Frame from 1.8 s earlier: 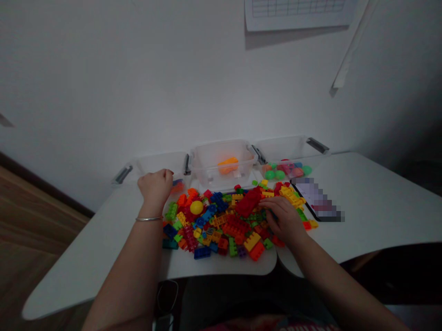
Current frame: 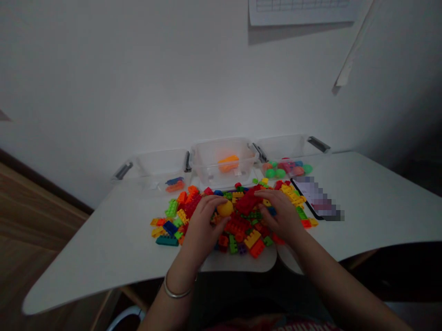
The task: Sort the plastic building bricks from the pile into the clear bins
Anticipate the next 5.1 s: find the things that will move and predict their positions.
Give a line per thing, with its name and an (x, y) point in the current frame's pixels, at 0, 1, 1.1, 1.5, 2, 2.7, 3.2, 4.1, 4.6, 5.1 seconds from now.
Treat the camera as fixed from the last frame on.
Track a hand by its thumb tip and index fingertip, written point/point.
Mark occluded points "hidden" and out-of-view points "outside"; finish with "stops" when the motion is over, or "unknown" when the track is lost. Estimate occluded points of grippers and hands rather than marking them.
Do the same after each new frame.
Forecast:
yellow ball: (224, 209) (287, 149) (281, 153) (276, 167) stops
large red toy piece: (249, 200) (249, 200) (249, 200) (249, 200) (249, 200) (249, 201) (251, 194) (208, 192) (162, 160) (171, 163)
left hand: (224, 214)/(226, 202) (214, 214)/(214, 201) (214, 214)/(214, 202) (214, 216)/(215, 202) (215, 216)/(214, 201) (215, 216)/(213, 200) (215, 214)/(215, 197) (197, 197)/(200, 190) (154, 170)/(154, 159) (167, 168)/(164, 165)
right hand: (261, 206)/(254, 196) (288, 150)/(285, 142) (284, 154)/(278, 149) (278, 158)/(276, 160) (276, 165)/(270, 161) (255, 212)/(243, 190) (253, 205)/(250, 183) (268, 212)/(262, 201) (273, 212)/(265, 205) (272, 213)/(264, 207)

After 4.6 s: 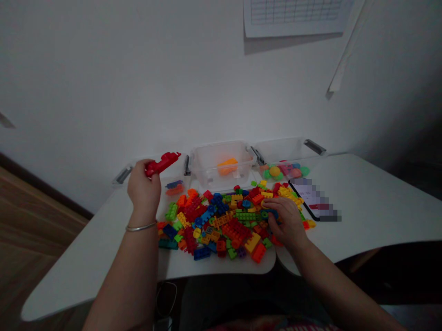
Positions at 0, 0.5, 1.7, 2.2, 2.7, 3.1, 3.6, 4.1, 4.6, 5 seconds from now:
large red toy piece: (162, 164) (171, 166) (161, 190) stops
light blue wheeled brick: (204, 217) (204, 217) (204, 217) (203, 218) (199, 212) (204, 204) (193, 197) (154, 167) (174, 179) (178, 183)
left hand: (154, 174)/(155, 163) (167, 172)/(164, 168) (194, 212)/(196, 207) (198, 223)/(198, 217) (198, 212)/(196, 210) (197, 212)/(193, 209) (189, 205)/(181, 205) (155, 173)/(147, 169) (169, 176)/(171, 175) (172, 176)/(174, 179)

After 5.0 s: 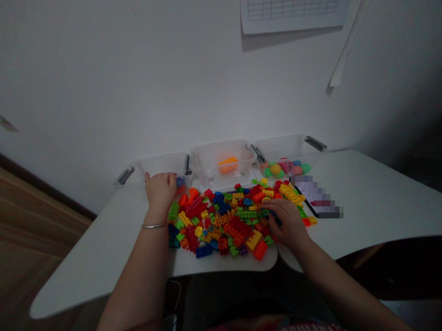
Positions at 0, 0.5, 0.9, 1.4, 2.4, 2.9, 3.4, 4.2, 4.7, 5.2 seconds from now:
dark blue wheeled brick: (220, 202) (220, 202) (220, 202) (220, 202) (222, 203) (221, 196) (174, 176) (178, 172) (177, 186) (177, 186)
left hand: (173, 175)/(176, 178) (197, 192)/(208, 185) (212, 204)/(226, 197) (213, 200)/(219, 198) (215, 201)/(225, 195) (216, 198)/(222, 190) (177, 177)/(190, 172) (173, 173)/(174, 176) (179, 174)/(177, 166) (192, 218)/(191, 207)

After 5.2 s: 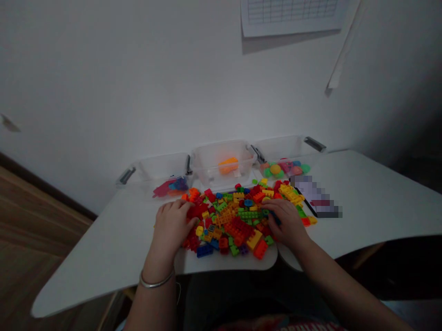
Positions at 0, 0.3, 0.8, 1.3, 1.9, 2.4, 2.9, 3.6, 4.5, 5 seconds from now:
red wheeled brick: (198, 209) (199, 209) (196, 205) (166, 172) (179, 183) (177, 183) (177, 183) (177, 183) (177, 183) hidden
red rounded brick: hidden hidden hidden (193, 207) (193, 207) (193, 207) (193, 207) (192, 202) (162, 167) (175, 167)
left hand: (194, 217)/(192, 207) (193, 219)/(193, 212) (192, 212)/(191, 207) (166, 181)/(157, 175) (172, 175)/(174, 177) (174, 179)/(172, 170) (195, 210)/(191, 205) (193, 204)/(190, 201) (163, 174)/(161, 168) (171, 168)/(172, 172)

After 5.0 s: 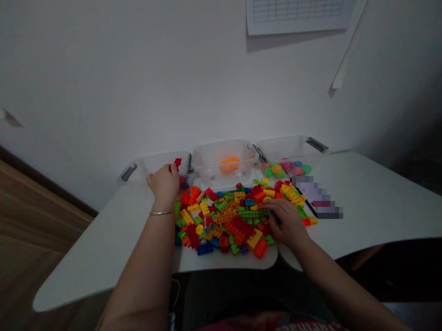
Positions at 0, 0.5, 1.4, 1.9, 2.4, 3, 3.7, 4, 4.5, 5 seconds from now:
red rounded brick: (176, 165) (185, 174) (183, 176) (183, 176) (183, 176) (183, 176) (183, 176) hidden hidden hidden
long yellow brick: (223, 216) (223, 216) (223, 216) (223, 216) (224, 215) (201, 189) (171, 173) (169, 175) (165, 180) (161, 185)
left hand: (173, 166)/(174, 169) (177, 170)/(177, 172) (216, 218)/(218, 210) (218, 220)/(217, 213) (214, 214)/(213, 213) (190, 192)/(187, 188) (168, 173)/(172, 172) (172, 174)/(172, 180) (183, 175)/(182, 166) (240, 224)/(247, 220)

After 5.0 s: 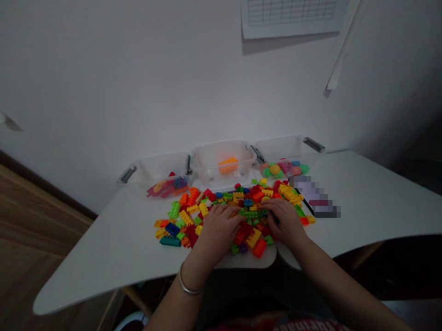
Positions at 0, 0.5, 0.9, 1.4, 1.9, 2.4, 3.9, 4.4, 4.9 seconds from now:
long red brick: (244, 228) (244, 228) (240, 219) (218, 198) (196, 187) (169, 173) (175, 183) stops
long green brick: (249, 214) (249, 214) (249, 214) (249, 214) (249, 214) (249, 214) (249, 214) (251, 211) (233, 197)
left hand: (238, 224)/(245, 220) (239, 224)/(243, 219) (234, 221)/(237, 214) (216, 204)/(215, 195) (195, 192)/(186, 184) (165, 173)/(168, 168) (244, 216)/(248, 212) (243, 213)/(244, 208) (229, 205)/(230, 199)

